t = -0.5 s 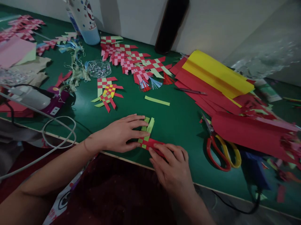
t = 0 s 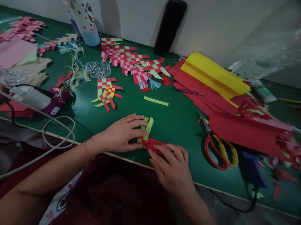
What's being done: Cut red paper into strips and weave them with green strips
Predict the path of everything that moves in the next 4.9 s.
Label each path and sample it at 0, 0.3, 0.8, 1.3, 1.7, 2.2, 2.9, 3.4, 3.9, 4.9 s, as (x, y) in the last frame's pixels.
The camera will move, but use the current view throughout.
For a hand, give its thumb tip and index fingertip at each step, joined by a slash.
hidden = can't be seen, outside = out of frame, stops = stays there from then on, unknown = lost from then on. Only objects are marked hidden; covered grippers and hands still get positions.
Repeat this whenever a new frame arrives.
red and green woven paper strips: (147, 139) (147, 139) (146, 138) (145, 139) (146, 139) (145, 139) (143, 136) (144, 158) (162, 147) (160, 132)
left hand: (142, 145)/(149, 136) (142, 145)/(148, 136) (136, 150)/(143, 143) (141, 170)/(144, 149) (141, 169)/(143, 149) (141, 168)/(143, 148) (131, 150)/(138, 140) (124, 158)/(140, 143) (160, 149)/(162, 146) (145, 133)/(151, 123)
right hand: (152, 157)/(149, 151) (150, 157)/(146, 147) (151, 157)/(145, 147) (157, 160)/(151, 150) (181, 161)/(177, 155) (155, 147)/(151, 141) (144, 153)/(141, 142) (152, 166)/(144, 165) (163, 149)/(159, 145) (172, 137)/(164, 134)

